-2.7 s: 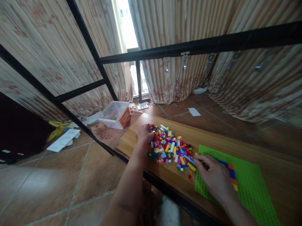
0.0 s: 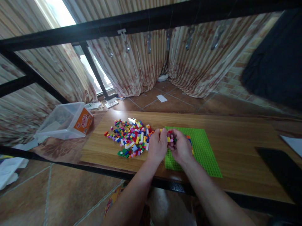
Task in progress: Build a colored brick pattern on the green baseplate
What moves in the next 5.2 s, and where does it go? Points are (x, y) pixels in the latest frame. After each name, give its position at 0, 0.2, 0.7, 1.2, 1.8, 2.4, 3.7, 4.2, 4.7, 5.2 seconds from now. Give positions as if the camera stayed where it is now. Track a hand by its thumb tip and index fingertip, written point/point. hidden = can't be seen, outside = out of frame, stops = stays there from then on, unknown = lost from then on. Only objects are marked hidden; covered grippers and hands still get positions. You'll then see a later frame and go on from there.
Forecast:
small multicolored brick assembly: (169, 137) (167, 137) (162, 135) (162, 132) (166, 134) (165, 133) hidden hidden hidden hidden
left hand: (164, 129)/(165, 139) (160, 129)/(162, 138) (157, 128)/(158, 136) (167, 131)/(165, 138) (166, 131)/(167, 142) (163, 131)/(167, 140) (137, 130)/(139, 128) (138, 130)/(142, 119) (138, 132)/(142, 121) (137, 132)/(139, 124)
right hand: (172, 129)/(169, 134) (168, 130)/(167, 135) (163, 132)/(165, 138) (165, 131)/(168, 138) (168, 131)/(168, 137) (165, 129)/(166, 136) (157, 137)/(154, 136) (158, 139)/(152, 136) (159, 140)/(154, 138) (159, 139)/(155, 139)

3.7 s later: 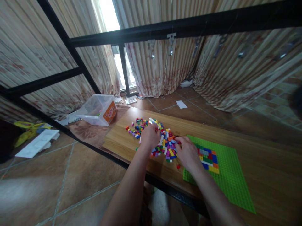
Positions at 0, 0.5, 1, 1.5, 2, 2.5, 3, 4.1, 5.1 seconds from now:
small multicolored brick assembly: hidden hidden hidden hidden (183, 133) (190, 138) (190, 141) (192, 141) (192, 142)
small white brick: hidden hidden hidden (152, 120) (167, 127) (189, 139) (187, 141) (191, 141) (191, 142)
left hand: (158, 131)/(160, 129) (158, 130)/(163, 121) (157, 132)/(163, 123) (157, 132)/(160, 125) (185, 141)/(183, 131) (193, 136)/(189, 140) (193, 138)/(190, 144) (190, 135)/(190, 138) (188, 138)/(189, 139)
right hand: (177, 143)/(174, 141) (179, 145)/(173, 140) (180, 146)/(175, 143) (182, 145)/(177, 144) (186, 139)/(184, 136) (194, 137)/(189, 139) (193, 139)/(191, 144) (192, 139)/(189, 141) (186, 141)/(185, 143)

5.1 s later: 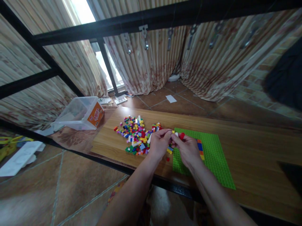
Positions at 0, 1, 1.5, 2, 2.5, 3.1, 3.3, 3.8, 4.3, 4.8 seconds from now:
small multicolored brick assembly: (177, 135) (177, 135) (176, 136) (175, 137) (174, 136) (164, 136) (163, 137) (167, 136) (152, 127) (141, 120)
left hand: (173, 132)/(175, 132) (172, 134)/(174, 133) (172, 134)/(172, 135) (170, 134)/(168, 139) (156, 129)/(156, 134) (145, 130)/(145, 131) (142, 128)/(144, 130) (134, 133)/(135, 133) (128, 132)/(130, 135) (127, 131)/(129, 134)
right hand: (171, 135)/(172, 136) (172, 133)/(173, 135) (170, 134)/(172, 138) (167, 136)/(170, 138) (166, 136)/(168, 138) (160, 137)/(161, 137) (158, 139)/(160, 135) (166, 137)/(167, 131) (157, 118)/(154, 116) (136, 122)/(141, 118)

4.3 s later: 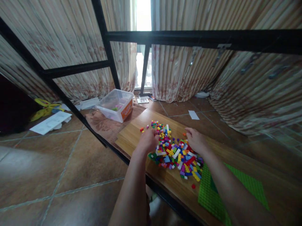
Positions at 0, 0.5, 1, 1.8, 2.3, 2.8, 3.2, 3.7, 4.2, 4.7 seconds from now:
small multicolored brick assembly: (181, 141) (170, 129) (177, 135) (202, 161) (200, 159) (205, 165) (207, 169) (204, 163) (204, 164) (206, 166)
left hand: (157, 137)/(159, 141) (156, 136)/(157, 140) (176, 133)/(174, 137) (219, 162)/(213, 162) (214, 158)/(206, 160) (222, 166)/(212, 163) (232, 173)/(218, 168) (217, 155)/(208, 155) (216, 157)/(207, 155) (221, 167)/(215, 163)
right hand: (188, 133)/(184, 129) (165, 129)/(170, 127) (171, 137)/(178, 123) (216, 161)/(212, 158) (214, 162)/(209, 164) (224, 159)/(212, 159) (227, 159)/(214, 161) (220, 158)/(211, 161) (218, 160)/(211, 161) (215, 157)/(210, 160)

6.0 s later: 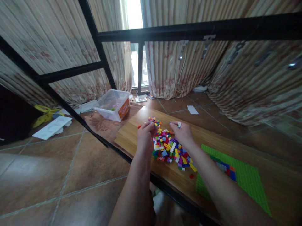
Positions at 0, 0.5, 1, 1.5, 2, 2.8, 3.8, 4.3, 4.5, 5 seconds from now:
small multicolored brick assembly: (178, 126) (191, 146) stops
blue brick: hidden (166, 130) (177, 130) (251, 167) (248, 168) (247, 172) (233, 165) (231, 164) (231, 164) (228, 164)
gray brick: (181, 136) (169, 130) (159, 124) (203, 147) (214, 153) (218, 153) (214, 148) (215, 149) (213, 147) (206, 142)
left hand: (156, 123)/(154, 123) (148, 120)/(148, 121) (161, 123)/(159, 122) (203, 148)/(206, 144) (216, 158)/(218, 151) (217, 155)/(216, 152) (214, 151)/(218, 150) (214, 152)/(218, 150) (214, 151)/(216, 149) (210, 146)/(210, 142)
right hand: (170, 124)/(170, 126) (163, 130)/(163, 130) (176, 131)/(173, 128) (252, 171)/(246, 164) (250, 171)/(241, 165) (249, 177)/(241, 171) (237, 169)/(228, 162) (235, 168)/(227, 162) stops

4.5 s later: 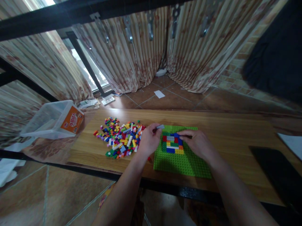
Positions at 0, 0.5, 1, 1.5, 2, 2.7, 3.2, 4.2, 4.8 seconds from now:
gray brick: (160, 127) (151, 125) (131, 122) (116, 124) (97, 124) (87, 125) (89, 126) (92, 124) (108, 121)
lime green brick: hidden hidden hidden hidden hidden hidden hidden (125, 127) (186, 126)
left hand: (161, 130)/(164, 127) (154, 128)/(155, 124) (134, 123)/(134, 121) (119, 125)/(119, 121) (99, 124)/(100, 121) (85, 126)/(90, 124) (87, 126)/(92, 124) (91, 125)/(95, 124) (108, 123)/(109, 123)
right hand: (180, 136)/(176, 134) (180, 136)/(176, 134) (171, 137)/(168, 136) (143, 151)/(141, 150) (135, 150)/(135, 147) (130, 128)/(130, 128) (130, 128)/(129, 128) (124, 126)/(123, 126) (184, 129)/(186, 123)

